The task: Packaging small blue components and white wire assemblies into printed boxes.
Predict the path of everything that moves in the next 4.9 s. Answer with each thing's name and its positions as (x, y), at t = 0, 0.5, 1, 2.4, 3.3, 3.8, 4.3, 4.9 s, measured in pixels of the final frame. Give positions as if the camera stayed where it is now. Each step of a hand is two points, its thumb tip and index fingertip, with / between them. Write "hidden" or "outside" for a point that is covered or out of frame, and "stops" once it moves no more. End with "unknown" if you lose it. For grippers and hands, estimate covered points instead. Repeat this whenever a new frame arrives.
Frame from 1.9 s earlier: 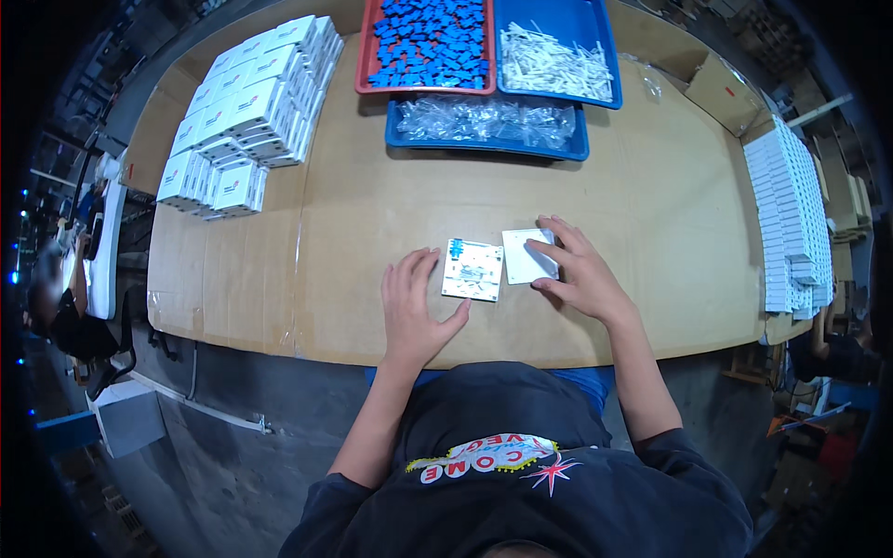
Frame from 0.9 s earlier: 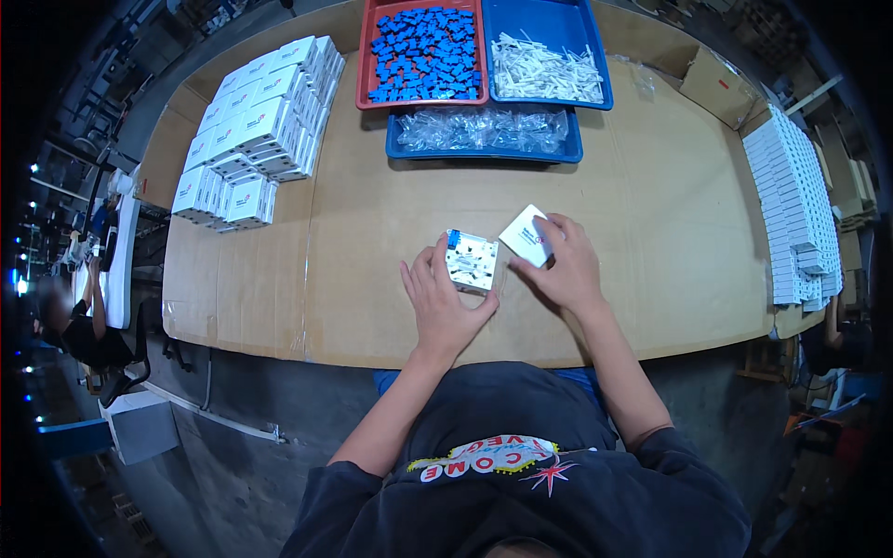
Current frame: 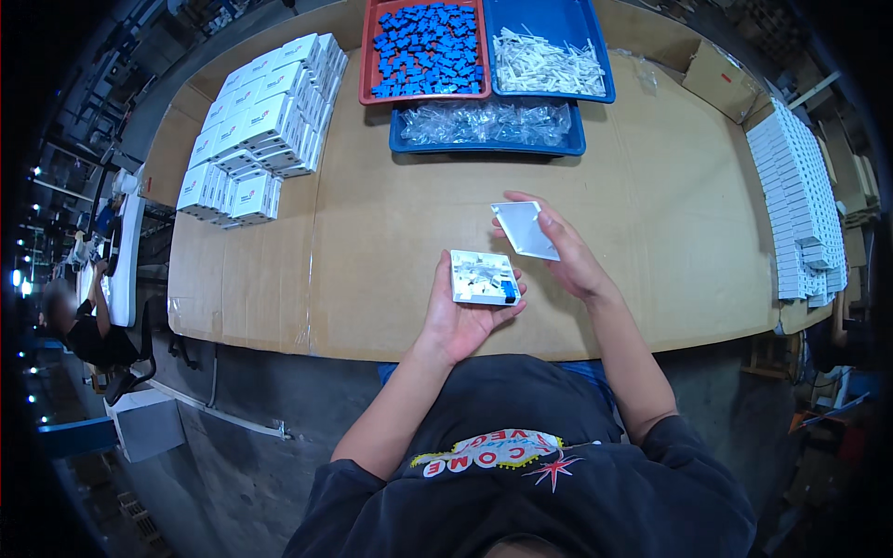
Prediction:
white plastic box base with blue connector: (484, 278) (488, 285) (493, 285) (494, 282) (482, 289) (478, 300) (499, 286) (516, 273)
white printed box lid: (526, 230) (498, 275) (499, 273) (495, 259) (482, 277) (486, 286) (501, 283) (518, 284)
left hand: (443, 251)/(503, 257) (457, 250)/(506, 252) (462, 249)/(511, 251) (459, 248)/(506, 246) (447, 260)/(491, 249) (415, 263)/(490, 251) (497, 264)/(509, 248) (520, 298)/(522, 250)
right hand: (544, 210)/(509, 198) (487, 279)/(470, 253) (486, 279)/(471, 255) (492, 249)/(471, 249) (476, 272)/(458, 264) (485, 300)/(460, 269) (513, 263)/(488, 240) (546, 273)/(536, 249)

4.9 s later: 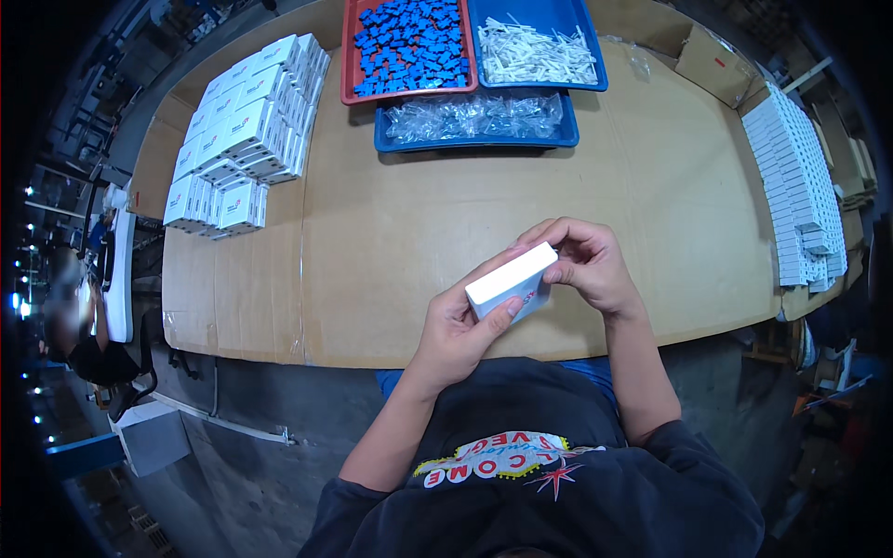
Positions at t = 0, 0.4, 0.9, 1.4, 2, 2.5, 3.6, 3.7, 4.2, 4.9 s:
white plastic box base with blue connector: (511, 276) (470, 262) (511, 260) (504, 280) (500, 284) (505, 281) (500, 279) (502, 270) (498, 284) (490, 282)
white printed box lid: (513, 287) (473, 266) (505, 275) (507, 293) (502, 297) (508, 292) (502, 292) (504, 283) (499, 292) (492, 294)
left hand: (516, 303)/(516, 251) (475, 274)/(462, 228) (506, 289)/(487, 249) (507, 306)/(496, 268) (504, 310)/(493, 273) (498, 307)/(489, 268) (495, 307)/(485, 272) (489, 297)/(475, 263) (498, 303)/(489, 271) (480, 305)/(469, 265)
right hand: (542, 275)/(530, 250) (513, 272)/(509, 243) (527, 270)/(529, 219) (527, 300)/(523, 263) (522, 299)/(521, 268) (524, 295)/(524, 266) (520, 296)/(520, 266) (521, 289)/(520, 259) (502, 304)/(497, 264) (501, 307)/(503, 275)

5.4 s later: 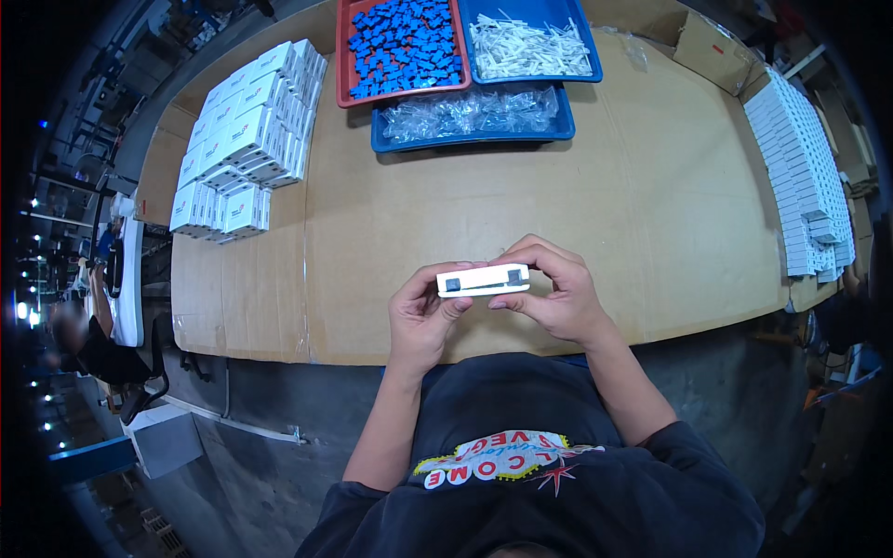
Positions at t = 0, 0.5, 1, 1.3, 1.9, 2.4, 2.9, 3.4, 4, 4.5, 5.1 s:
white plastic box base with blue connector: (483, 278) (487, 279) (489, 279) (489, 277) (485, 283) (485, 264) (468, 263) (501, 279) (519, 223) (556, 214) (800, 238)
white printed box lid: (484, 290) (489, 290) (491, 290) (491, 287) (487, 294) (482, 273) (491, 271) (501, 269) (510, 219) (545, 207) (799, 233)
left hand: (470, 299)/(464, 268) (479, 301)/(469, 268) (478, 301)/(471, 269) (484, 298)/(472, 260) (486, 307)/(477, 277) (484, 283)/(475, 263) (419, 255)/(466, 245) (476, 288)/(488, 261) (494, 288)/(463, 220) (494, 289)/(492, 254) (484, 280)/(481, 258)
right hand: (493, 308)/(498, 272) (498, 298)/(502, 270) (498, 301)/(502, 269) (500, 295)/(502, 267) (504, 300)/(499, 269) (504, 273)/(502, 248) (515, 268)/(501, 237) (509, 283)/(512, 254) (494, 278)/(533, 182) (549, 250)/(562, 175) (789, 227)/(814, 243)

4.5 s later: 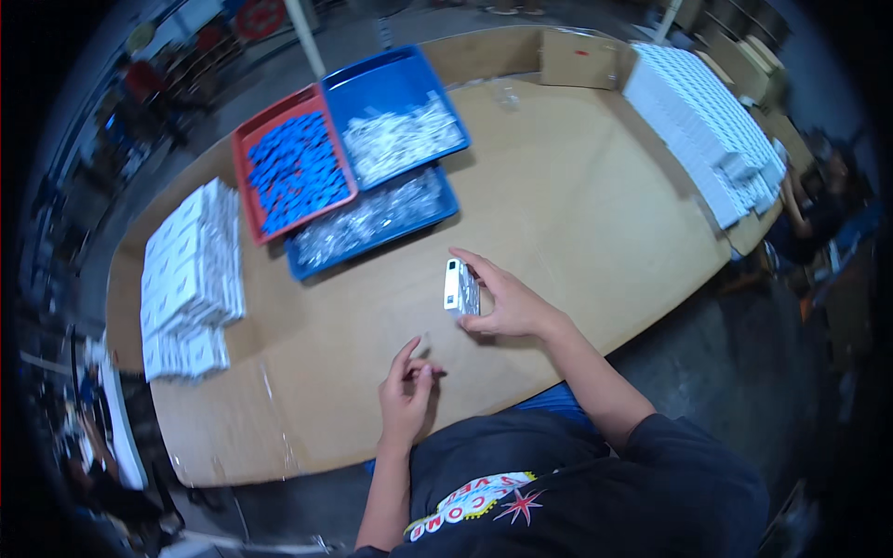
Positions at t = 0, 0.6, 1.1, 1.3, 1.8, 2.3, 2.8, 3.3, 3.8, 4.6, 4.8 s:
white plastic box base with blue connector: (462, 287) (720, 190) (731, 167) (733, 172) (733, 167) hidden hidden hidden hidden hidden hidden
white printed box lid: (451, 285) (718, 186) (730, 164) (732, 169) (732, 164) hidden hidden hidden hidden hidden hidden
white printed plastic box: hidden hidden hidden hidden hidden hidden (168, 219) (168, 219) (168, 219) (161, 215) (140, 205)
left hand: (432, 369)/(421, 340) (424, 363)/(416, 345) (425, 367)/(411, 350) (425, 367)/(412, 350) (431, 367)/(417, 349) (442, 361)/(431, 341) (383, 374)/(371, 358) (342, 394)/(327, 385) (348, 395)/(337, 389) stops
right hand: (468, 321)/(458, 250) (705, 186)/(737, 186) (719, 167)/(745, 163) (718, 166)/(738, 165) (711, 163)/(730, 166) (607, 229)/(608, 216) (480, 271)/(475, 266) (268, 203)/(266, 199) (172, 193)/(176, 187) (168, 214)/(170, 201) (150, 197)/(145, 185)

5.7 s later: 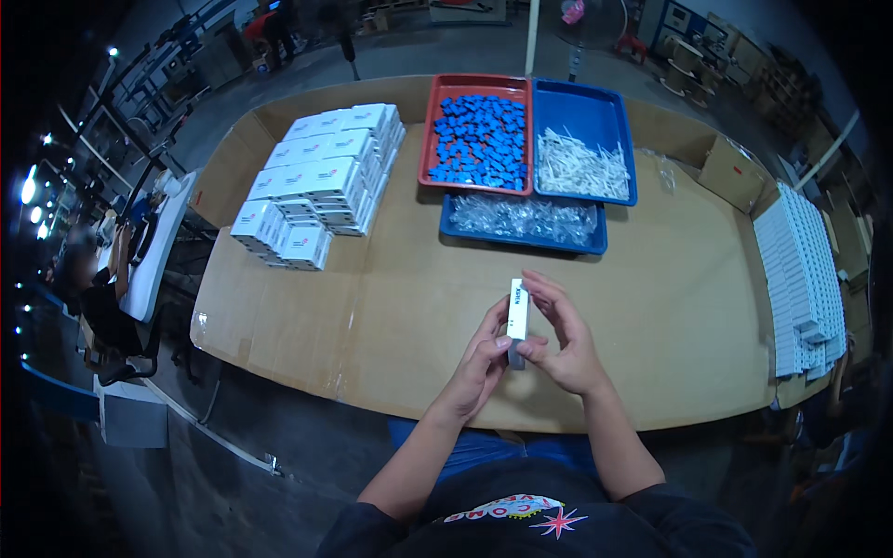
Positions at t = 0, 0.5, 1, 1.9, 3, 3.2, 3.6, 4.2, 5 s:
white printed plastic box: (518, 321) (536, 370) (542, 394) (538, 392) (548, 370) (547, 370) (543, 371) stops
left hand: (502, 329)/(522, 304) (517, 357)/(544, 356) (523, 383)/(550, 374) (545, 402)/(512, 346) (534, 362)/(554, 366) (534, 362)/(553, 367) (535, 361)/(552, 370) (523, 359)/(541, 364) (528, 362)/(546, 369)
right hand: (512, 345)/(526, 282) (518, 404)/(533, 349) (534, 443)/(534, 379) (562, 387)/(544, 353) (546, 408)/(555, 344) (549, 406)/(553, 345) (551, 403)/(549, 348) (536, 400)/(540, 346) (540, 403)/(545, 346)

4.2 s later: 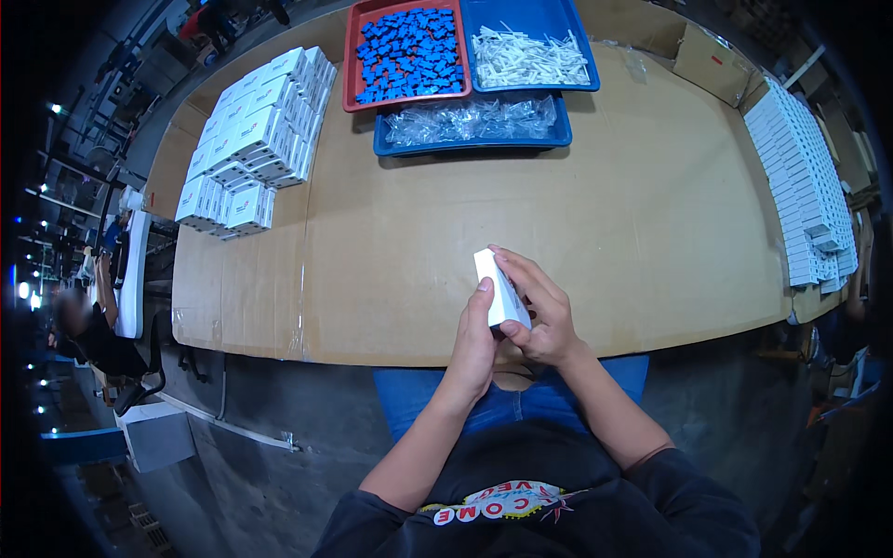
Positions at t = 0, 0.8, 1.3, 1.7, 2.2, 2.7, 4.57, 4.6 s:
white printed plastic box: (501, 289) (504, 289) (501, 296) (484, 290) (499, 299) (488, 295) (469, 322) (469, 322)
left hand: (482, 278)/(512, 282) (489, 281)/(518, 287) (486, 287)/(512, 292) (475, 281)/(470, 247) (478, 285)/(509, 275) (468, 285)/(490, 266) (470, 347)/(453, 273) (467, 349)/(453, 273)
right hand: (502, 326)/(501, 259) (507, 329)/(506, 258) (517, 330)/(504, 264) (500, 322)/(497, 257) (491, 347)/(492, 266) (494, 336)/(489, 264) (486, 324)/(470, 289) (485, 325)/(470, 290)

